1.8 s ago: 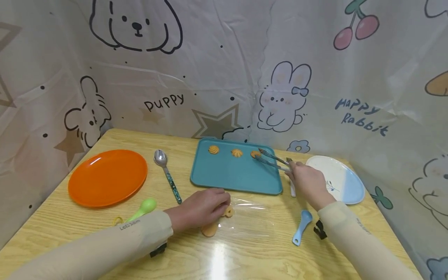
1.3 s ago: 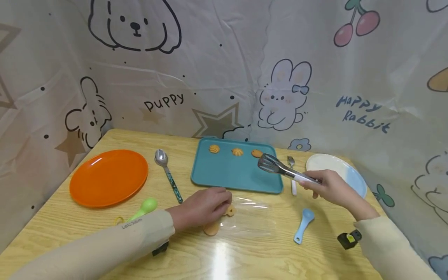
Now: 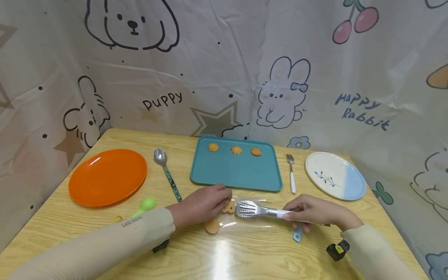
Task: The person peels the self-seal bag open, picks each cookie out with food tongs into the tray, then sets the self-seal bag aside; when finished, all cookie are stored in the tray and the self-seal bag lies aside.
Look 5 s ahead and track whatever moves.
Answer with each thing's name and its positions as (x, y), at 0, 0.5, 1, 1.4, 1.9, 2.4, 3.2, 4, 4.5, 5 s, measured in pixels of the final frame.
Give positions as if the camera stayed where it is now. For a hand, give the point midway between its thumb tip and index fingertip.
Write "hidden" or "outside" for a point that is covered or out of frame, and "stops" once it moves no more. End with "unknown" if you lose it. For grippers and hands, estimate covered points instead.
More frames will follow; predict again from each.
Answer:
metal food tongs: (277, 213) (267, 213) (283, 217) (321, 215) (295, 187) (253, 165) (247, 171) (296, 183) (318, 220) (291, 221)
round smiley-face cookie: (230, 208) (229, 208) (238, 210) (272, 198) (255, 172) (219, 155) (215, 165) stops
right hand: (285, 218) (276, 217) (293, 223) (327, 222) (300, 194) (259, 171) (251, 174) (301, 190) (325, 225) (302, 227)

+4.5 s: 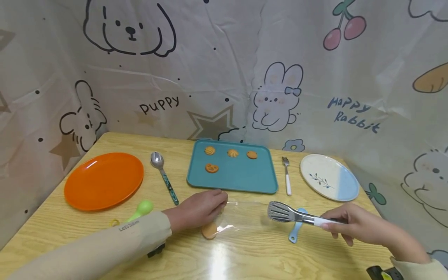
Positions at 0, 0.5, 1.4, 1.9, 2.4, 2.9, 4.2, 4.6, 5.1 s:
metal food tongs: (312, 220) (287, 222) (264, 218) (265, 220) (300, 228) (325, 210) (269, 178) (271, 178) (294, 184)
pale scalloped cookie: hidden hidden hidden hidden (250, 211) (276, 182) (232, 166) stops
right hand: (319, 224) (297, 227) (270, 223) (271, 225) (305, 233) (328, 217) (272, 184) (274, 185) (300, 192)

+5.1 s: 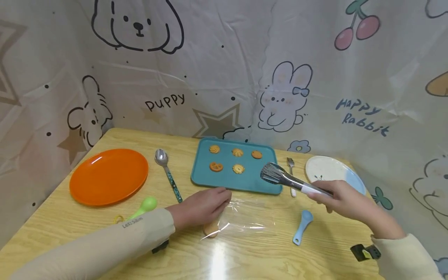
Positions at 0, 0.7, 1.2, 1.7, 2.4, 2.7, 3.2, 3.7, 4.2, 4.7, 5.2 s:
metal food tongs: (300, 186) (306, 222) (278, 223) (261, 225) (258, 228) (262, 228) (271, 228) (267, 228) (291, 228) (325, 222) (304, 186)
plain round cookie: (211, 230) (211, 230) (211, 230) (211, 230) (211, 230) (211, 230) (222, 223) (218, 224) (242, 216) (275, 201) (270, 166)
right hand: (306, 194) (313, 228) (286, 227) (270, 230) (267, 232) (271, 233) (277, 233) (273, 232) (297, 233) (328, 227) (307, 196)

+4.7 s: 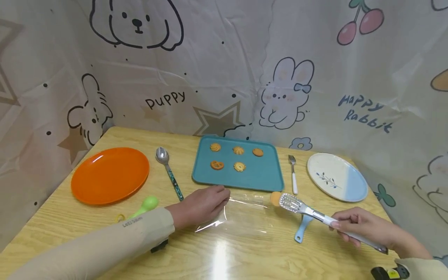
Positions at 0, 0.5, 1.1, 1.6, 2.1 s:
metal food tongs: (327, 220) (306, 184) (292, 181) (297, 183) (335, 201)
plain round cookie: (277, 199) (271, 164) (261, 166) stops
left hand: (226, 201) (225, 202) (227, 204) (232, 218) (230, 215)
right hand: (330, 225) (309, 193) (300, 188) (301, 187) (333, 205)

